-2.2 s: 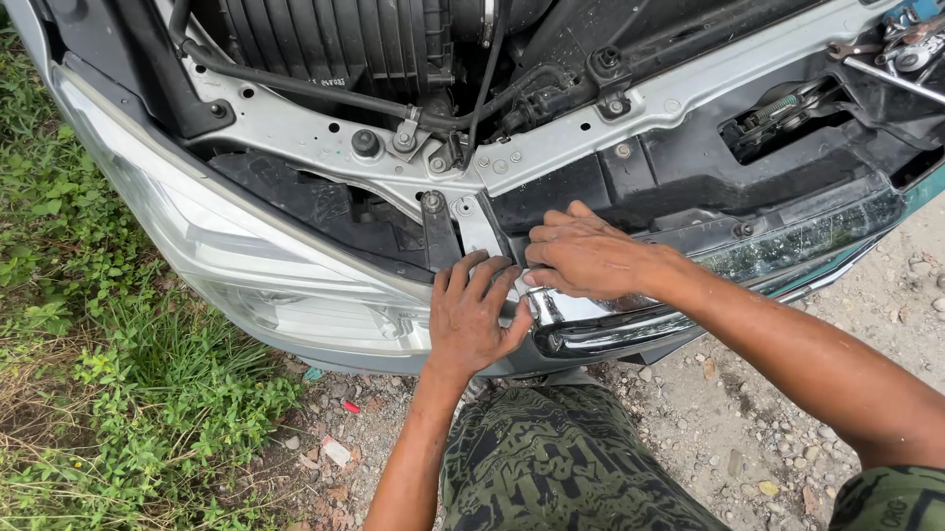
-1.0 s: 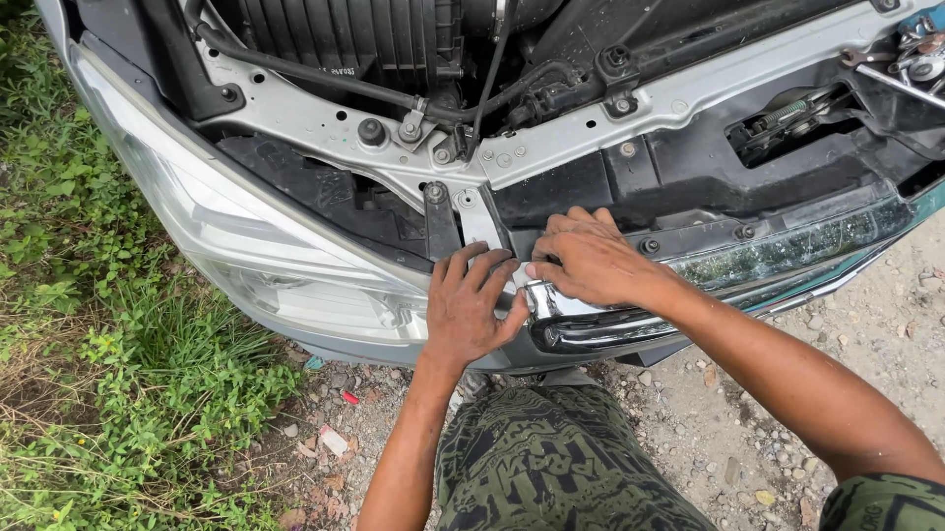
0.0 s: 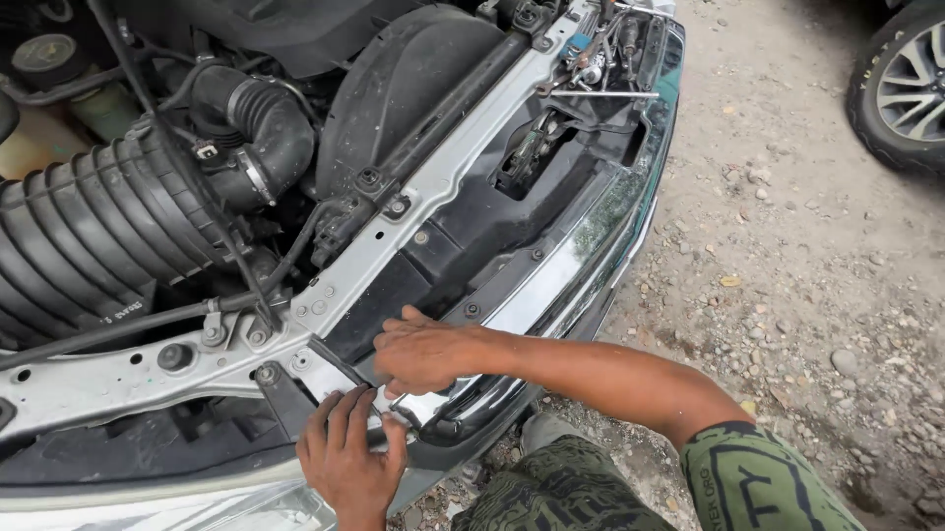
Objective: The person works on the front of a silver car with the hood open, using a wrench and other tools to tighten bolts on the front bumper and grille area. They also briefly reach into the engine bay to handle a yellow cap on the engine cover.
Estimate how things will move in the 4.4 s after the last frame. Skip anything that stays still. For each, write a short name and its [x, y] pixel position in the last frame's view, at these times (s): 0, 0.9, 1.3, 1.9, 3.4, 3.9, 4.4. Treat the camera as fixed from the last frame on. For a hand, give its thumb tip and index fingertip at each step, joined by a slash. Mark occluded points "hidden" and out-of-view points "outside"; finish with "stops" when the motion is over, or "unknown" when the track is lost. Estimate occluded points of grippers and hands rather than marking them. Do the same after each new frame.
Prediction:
left hand: [386, 413]/[368, 393] [375, 401]/[365, 391] [347, 408]/[333, 407] [346, 409]/[331, 410] unknown
right hand: [394, 404]/[401, 388] [391, 393]/[391, 383] [370, 395]/[374, 383] [369, 395]/[368, 381] [329, 376]/[315, 360] [355, 420]/[361, 405] [387, 392]/[391, 387]

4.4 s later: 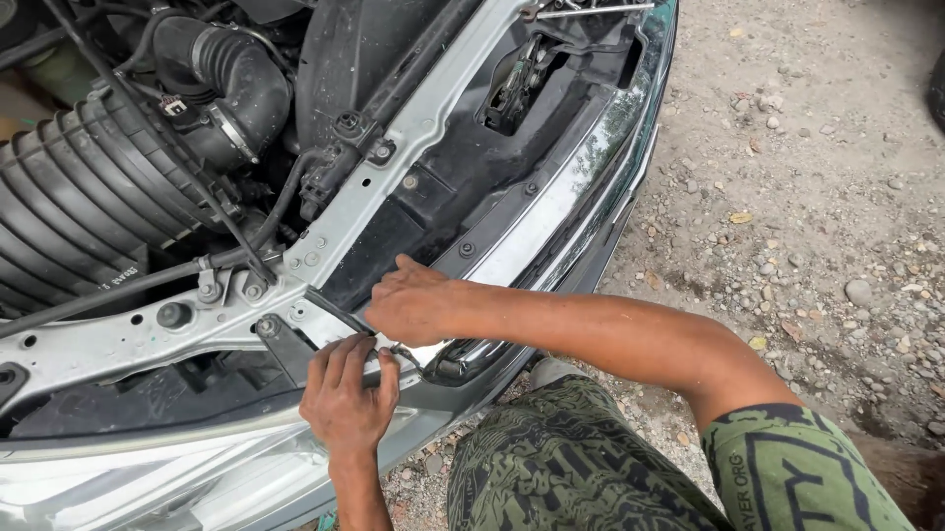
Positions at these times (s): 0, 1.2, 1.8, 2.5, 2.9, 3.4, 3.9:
left hand: [382, 349]/[369, 340] [380, 346]/[372, 327] [390, 340]/[377, 324] [390, 346]/[371, 328] [385, 343]/[371, 326] [400, 369]/[369, 335] [393, 348]/[355, 323]
right hand: [401, 328]/[404, 324] [377, 333]/[379, 319] [399, 343]/[402, 326] [393, 341]/[399, 328] [397, 339]/[409, 320] [404, 333]/[414, 325] [418, 325]/[427, 317]

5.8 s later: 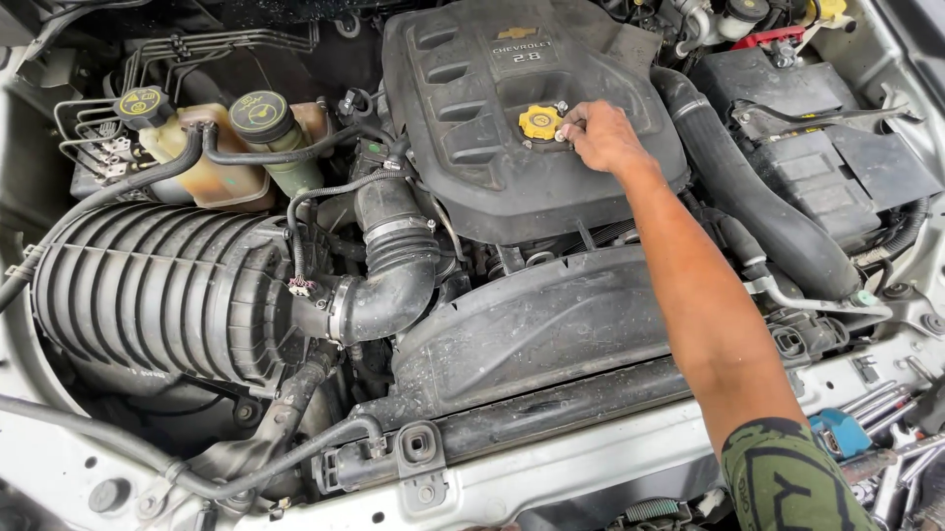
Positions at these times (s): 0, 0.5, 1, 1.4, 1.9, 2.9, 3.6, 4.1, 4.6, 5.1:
metal bolt with washer: [561, 133] [613, 186] outside outside outside hidden hidden hidden hidden hidden
right hand: [568, 131]/[569, 128] [629, 197]/[624, 175] outside outside outside outside outside outside outside outside

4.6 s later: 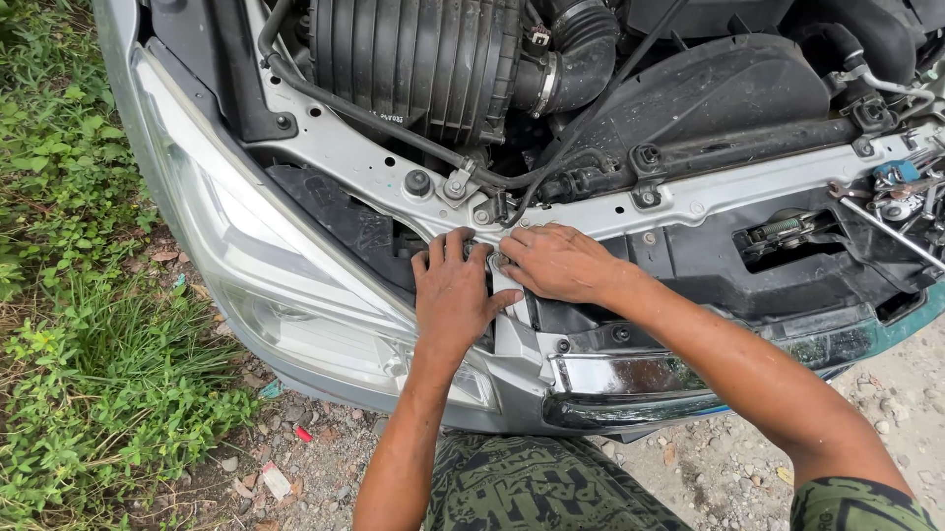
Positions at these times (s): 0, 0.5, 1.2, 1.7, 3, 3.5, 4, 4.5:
left hand: [522, 297]/[485, 250] [523, 300]/[485, 251] [524, 300]/[486, 245] [527, 302]/[493, 245] [527, 306]/[499, 246] [517, 303]/[484, 242] [483, 274]/[461, 275] [466, 272]/[453, 265]
right hand: [505, 273]/[515, 254] [500, 273]/[512, 256] [500, 267]/[517, 260] [507, 272]/[517, 258] [506, 273]/[522, 266] [495, 268]/[505, 256] [619, 337]/[624, 321] [738, 362]/[736, 356]

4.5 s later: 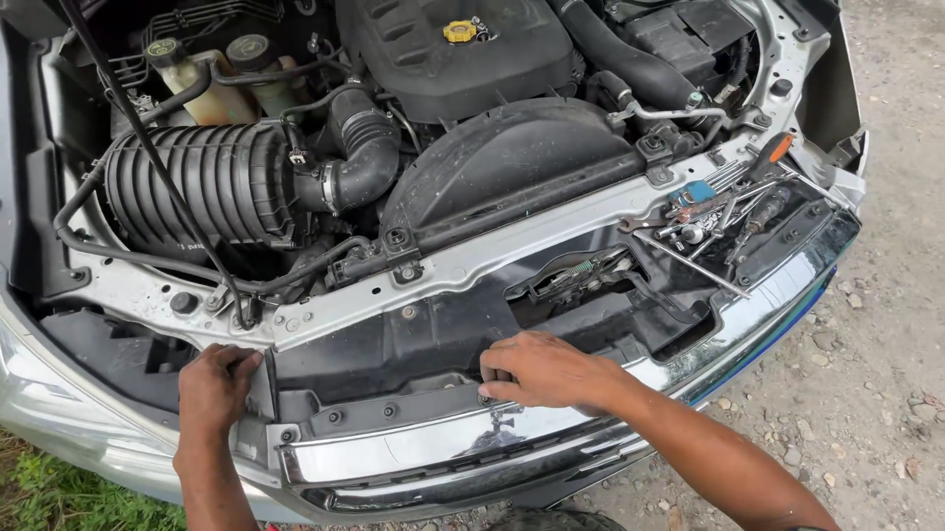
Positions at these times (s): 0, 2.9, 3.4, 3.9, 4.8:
handful of small bolts and clips: [484, 31] [484, 31] [497, 9] [487, 241] [484, 229]
right hand: [484, 392]/[499, 384] [472, 39]/[466, 26] [493, 1]/outside [498, 183]/[468, 184] [477, 85]/[465, 88]

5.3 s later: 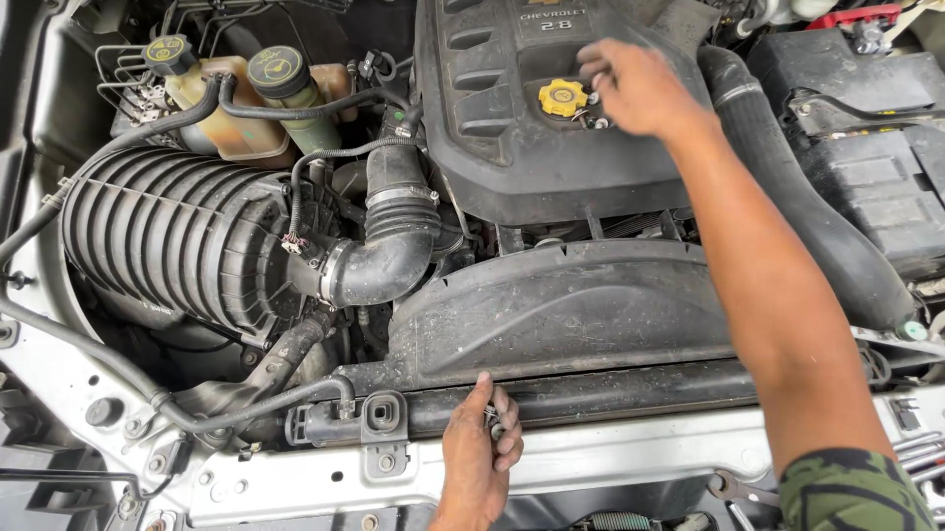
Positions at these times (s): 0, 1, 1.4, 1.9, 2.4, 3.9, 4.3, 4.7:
handful of small bolts and clips: [493, 422] [493, 417] [492, 413] [507, 402] [493, 404] outside outside outside
left hand: [480, 378]/[498, 408] [477, 373]/[498, 401] [476, 372]/[497, 396] [472, 363]/[512, 371] [481, 364]/[499, 384] outside outside outside
right hand: [595, 84]/[579, 64] [586, 126]/[607, 122] [598, 108]/[599, 100] [505, 379]/[489, 366] [576, 122]/[568, 103] outside outside outside

